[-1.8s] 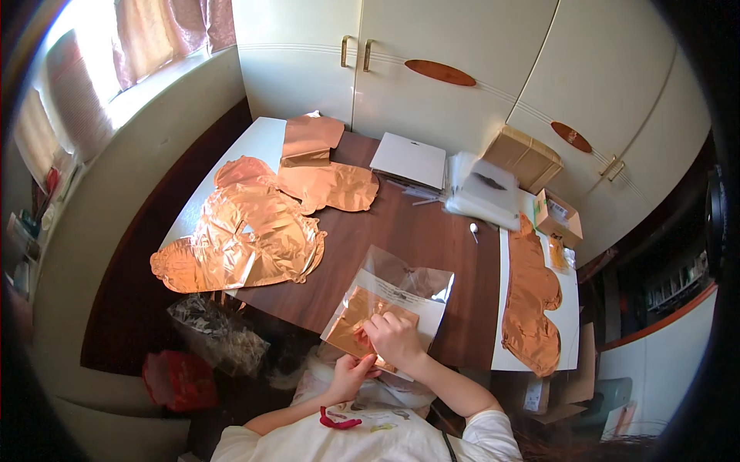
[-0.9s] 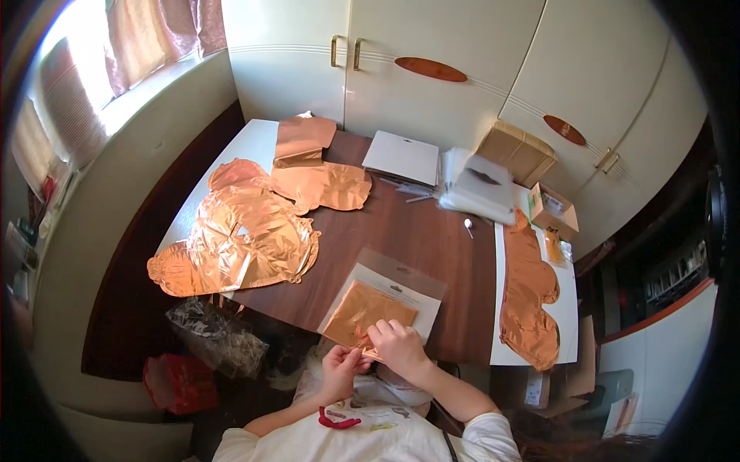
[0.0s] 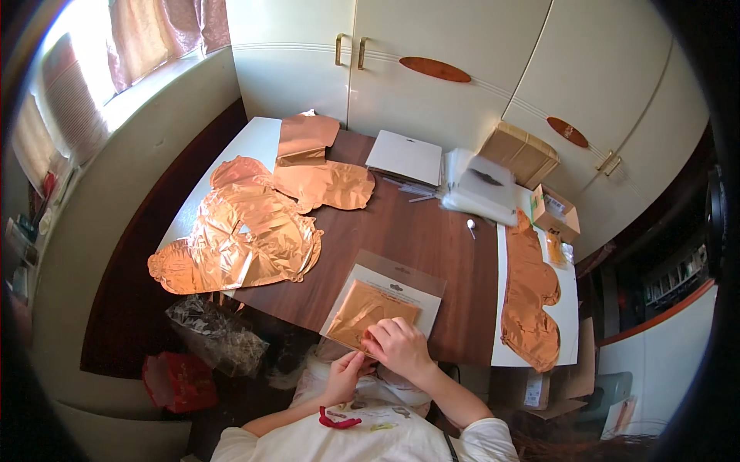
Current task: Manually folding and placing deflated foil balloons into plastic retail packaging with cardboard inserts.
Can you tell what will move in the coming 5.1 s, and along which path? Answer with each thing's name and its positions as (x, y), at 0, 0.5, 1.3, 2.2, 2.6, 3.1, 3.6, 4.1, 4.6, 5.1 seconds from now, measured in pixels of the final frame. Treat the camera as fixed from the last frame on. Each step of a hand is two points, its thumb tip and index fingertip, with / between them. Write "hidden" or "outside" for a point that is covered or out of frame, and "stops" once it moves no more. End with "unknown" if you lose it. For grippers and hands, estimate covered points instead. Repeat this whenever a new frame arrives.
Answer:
clear retail bag with card insert and folded copper balloon: (383, 310) (385, 305) (385, 304) (385, 303) (387, 304) (385, 304) (370, 315) stops
left hand: (359, 354)/(370, 351) (351, 350)/(369, 347) (365, 351)/(372, 343) (369, 355)/(374, 343) (374, 358)/(378, 347) (372, 360)/(376, 350) (356, 357)/(362, 356) (350, 351)/(354, 354) stops
right hand: (370, 342)/(376, 334) (370, 347)/(373, 338) (394, 341)/(395, 324) (382, 345)/(385, 329) (381, 347)/(377, 332) (383, 343)/(379, 327) (370, 365)/(368, 341) (403, 291)/(404, 279) (400, 294)/(397, 297) (401, 295)/(399, 295)

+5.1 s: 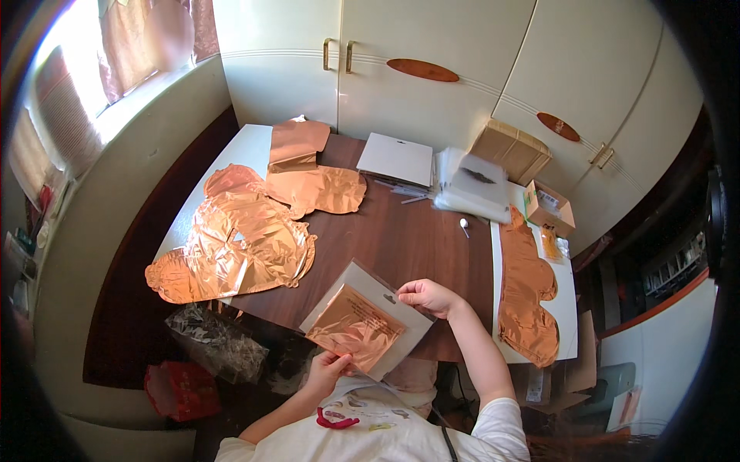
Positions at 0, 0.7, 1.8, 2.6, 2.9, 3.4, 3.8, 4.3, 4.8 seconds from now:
clear retail bag with card insert and folded copper balloon: (365, 321) (364, 315) (371, 312) (372, 306) (379, 295) (390, 274) (393, 272) (393, 278) (389, 283)
left hand: (347, 355)/(350, 354) (336, 352)/(333, 348) (351, 357)/(355, 360) (339, 338)/(343, 324) (343, 324)/(350, 312) (351, 283)/(359, 270) (353, 274)/(358, 265) (357, 284)/(360, 278) (357, 310)/(365, 295)
right hand: (397, 296)/(395, 297) (357, 367)/(357, 339) (381, 353)/(381, 336) (393, 345)/(394, 334) (406, 331)/(403, 323) (455, 240)/(455, 233) (453, 233)/(454, 230) (399, 308)/(399, 300) (362, 346)/(381, 306)

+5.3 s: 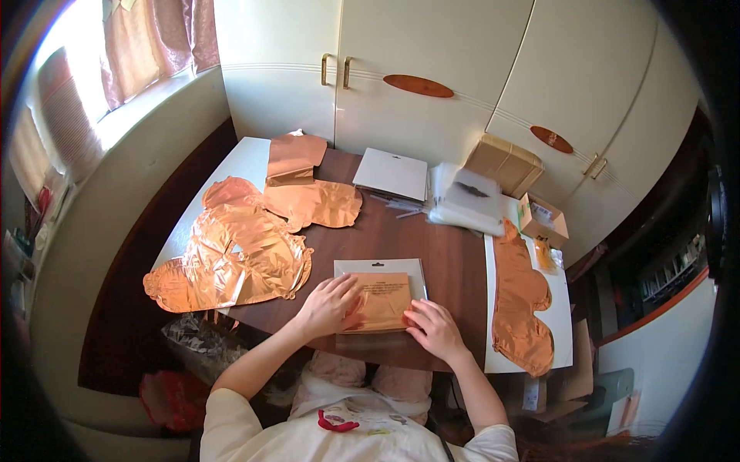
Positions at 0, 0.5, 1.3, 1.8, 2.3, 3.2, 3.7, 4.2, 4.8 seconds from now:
thin translucent straw: (409, 215) (409, 215) (434, 274) (416, 333) (414, 301) hidden hidden hidden hidden
right hand: (408, 329)/(407, 314) (411, 281)/(410, 273) (429, 300)/(428, 290) (412, 363)/(410, 355) (415, 327)/(414, 316) (347, 344)/(349, 334) (349, 336)/(355, 333) (525, 326)/(518, 330) (419, 374)/(425, 342)

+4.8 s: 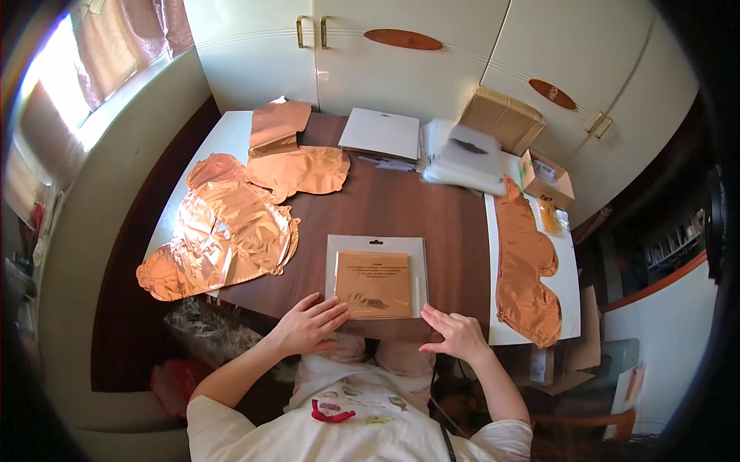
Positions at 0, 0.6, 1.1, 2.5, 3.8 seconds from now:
clear retail bag with card insert and folded copper balloon: (376, 280) (375, 289) (376, 287) (410, 297) (438, 373)
left hand: (336, 343)/(346, 312) (336, 322)/(333, 319) (335, 318)/(330, 304) (341, 320)/(337, 313) (408, 350)/(407, 351)
right hand: (421, 347)/(425, 312) (421, 325)/(428, 328) (423, 320)/(425, 317) (449, 312)/(463, 289) (472, 386)/(470, 381)

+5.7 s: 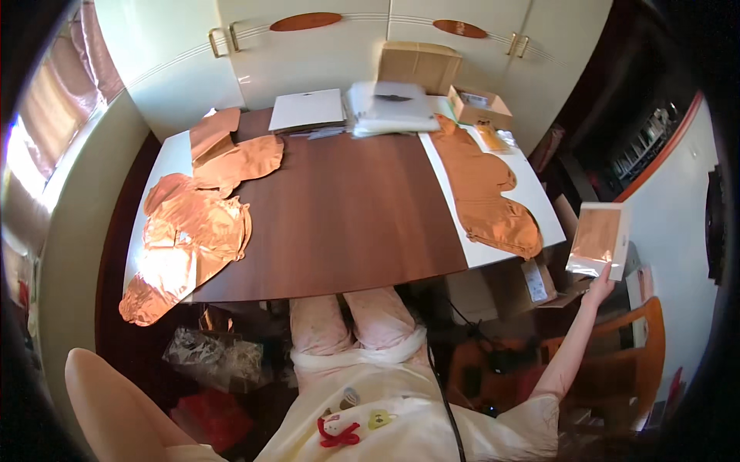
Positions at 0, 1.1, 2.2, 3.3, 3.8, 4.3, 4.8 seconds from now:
copper letter A foil balloon: (187, 240) (187, 240) (184, 251) (265, 235) (315, 218) (331, 226) (282, 280)
left hand: outside outside (240, 348)/(233, 343) (301, 297)/(309, 278) (354, 262)/(340, 226) (334, 260)/(319, 221) (421, 245)/(424, 209)
right hand: (609, 260)/(609, 256) (546, 255)/(535, 261) (239, 259)/(237, 251) (366, 180)/(367, 177) (362, 240)/(361, 209) (439, 206)/(443, 180) (477, 214)/(475, 206)

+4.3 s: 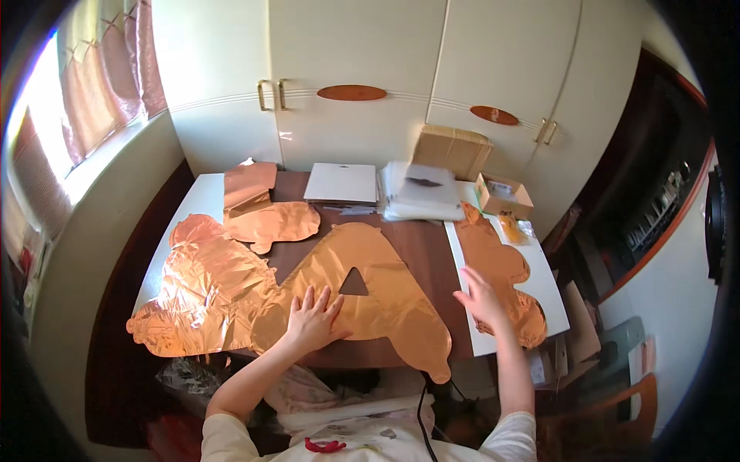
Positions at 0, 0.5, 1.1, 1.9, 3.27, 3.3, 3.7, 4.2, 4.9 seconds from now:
copper letter A foil balloon: (353, 305) (296, 342) stops
copper bell-shaped foil balloon: (497, 273) (495, 277) (518, 261) (399, 299) (375, 307) stops
left hand: (349, 334)/(341, 297) (433, 331)/(441, 298) (475, 326)/(477, 301) (373, 277)/(358, 243) (355, 308)/(352, 276) (356, 308)/(354, 276) (356, 297)/(351, 267) (359, 296)/(351, 266) (254, 247)/(251, 234)
right hand: (455, 296)/(462, 271) (489, 303)/(487, 295) (575, 248)/(563, 245) (367, 338)/(369, 326) (425, 314)/(420, 299) (427, 312)/(420, 298) (429, 305)/(421, 292) (431, 304)/(422, 291) (300, 255)/(295, 237)

